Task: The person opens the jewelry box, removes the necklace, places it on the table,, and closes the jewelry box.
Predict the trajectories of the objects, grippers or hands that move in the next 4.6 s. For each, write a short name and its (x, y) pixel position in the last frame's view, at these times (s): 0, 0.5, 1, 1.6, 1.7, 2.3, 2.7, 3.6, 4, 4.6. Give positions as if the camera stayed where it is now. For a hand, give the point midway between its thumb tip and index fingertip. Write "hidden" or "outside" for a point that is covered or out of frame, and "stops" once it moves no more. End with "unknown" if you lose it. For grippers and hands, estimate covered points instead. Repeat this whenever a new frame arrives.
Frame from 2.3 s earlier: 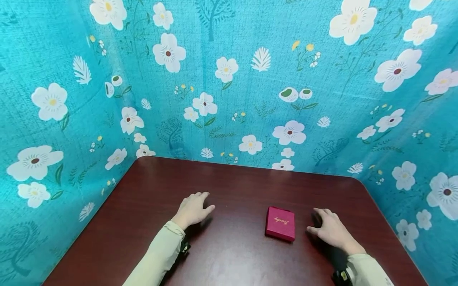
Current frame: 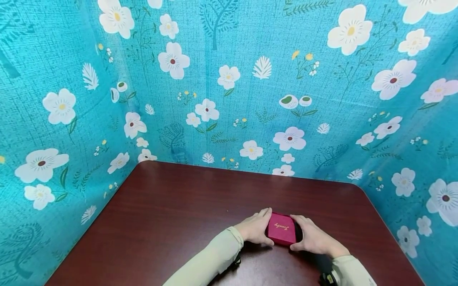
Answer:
red jewelry box lid with gold lettering: (282, 227) (280, 228) (276, 228) (271, 229) (270, 229) (264, 230) (259, 231) (248, 232) (243, 233) (241, 233)
left hand: (277, 227) (277, 229) (273, 230) (268, 230) (267, 230) (259, 231) (254, 232) (243, 234) (238, 234) (236, 235)
right hand: (293, 233) (292, 233) (288, 234) (283, 234) (282, 235) (276, 235) (270, 235) (259, 235) (256, 236) (253, 237)

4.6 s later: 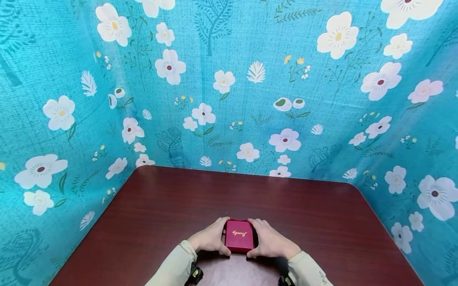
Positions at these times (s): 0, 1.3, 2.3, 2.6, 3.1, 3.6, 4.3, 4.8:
red jewelry box lid with gold lettering: (239, 234) (243, 226) (243, 222) stops
left hand: (234, 236) (236, 226) stops
right hand: (251, 237) (253, 232) (253, 227) stops

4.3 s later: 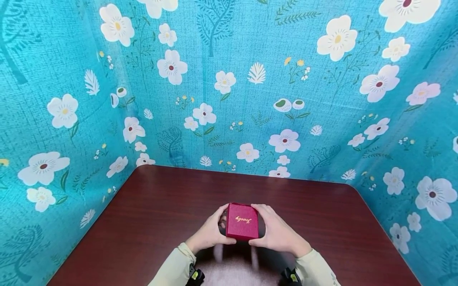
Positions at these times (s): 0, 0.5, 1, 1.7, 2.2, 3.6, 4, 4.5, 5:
red jewelry box lid with gold lettering: (243, 220) (241, 218) (246, 217) (261, 217) (274, 224) (293, 233) stops
right hand: (254, 225) (253, 225) (260, 222) (274, 223) (285, 229) (304, 238) (304, 240) (297, 231) (282, 224)

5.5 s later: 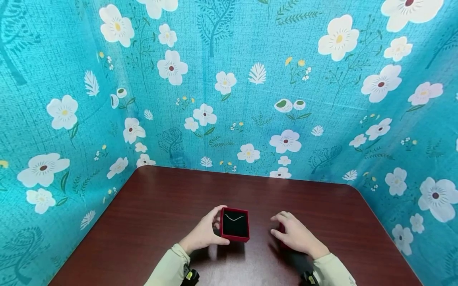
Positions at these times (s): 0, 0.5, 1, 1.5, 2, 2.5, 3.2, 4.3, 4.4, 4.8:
red jewelry box base: (235, 225) (228, 227) (226, 229) (225, 230) (225, 232) (223, 234) stops
black foam insert: (235, 224) (228, 226) (227, 229) (225, 229) (225, 231) (224, 232) stops
thin silver necklace: (234, 219) (227, 221) (225, 225) (224, 225) (223, 227) stops
left hand: (233, 224) (226, 226) (224, 229) (224, 229) (223, 232) (222, 232) (220, 236) stops
right hand: (275, 227) (274, 228) (268, 229) (248, 233) (239, 232) (236, 235) (233, 228) stops

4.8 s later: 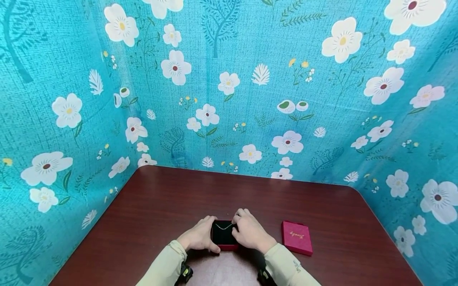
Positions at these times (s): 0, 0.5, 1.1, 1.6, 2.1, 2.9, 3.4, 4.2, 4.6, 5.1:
black foam insert: (223, 234) (224, 233) (224, 233) (224, 230) (226, 225) stops
thin silver necklace: (223, 228) (223, 229) (224, 229) (225, 226) (226, 220) stops
left hand: (223, 238) (223, 237) (222, 237) (222, 239) (223, 235) (225, 225) (222, 224) (228, 223) stops
right hand: (237, 227) (237, 226) (236, 226) (237, 222) (238, 217) (239, 217) (239, 216) (240, 214) (235, 220) (232, 225)

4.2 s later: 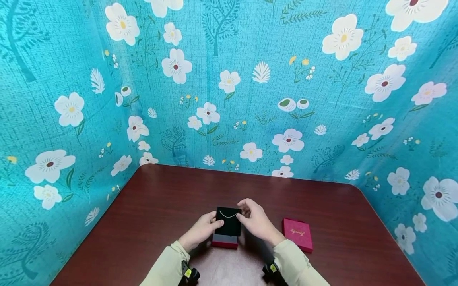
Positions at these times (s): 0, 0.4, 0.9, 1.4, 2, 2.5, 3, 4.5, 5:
thin silver necklace: (228, 216) (228, 217) (228, 217) (226, 214) (229, 211) (232, 208) (234, 206) (238, 203) (244, 198)
right hand: (241, 212) (236, 218) (233, 222) (235, 220) (238, 214) (241, 207) (244, 206) (250, 203) (256, 195)

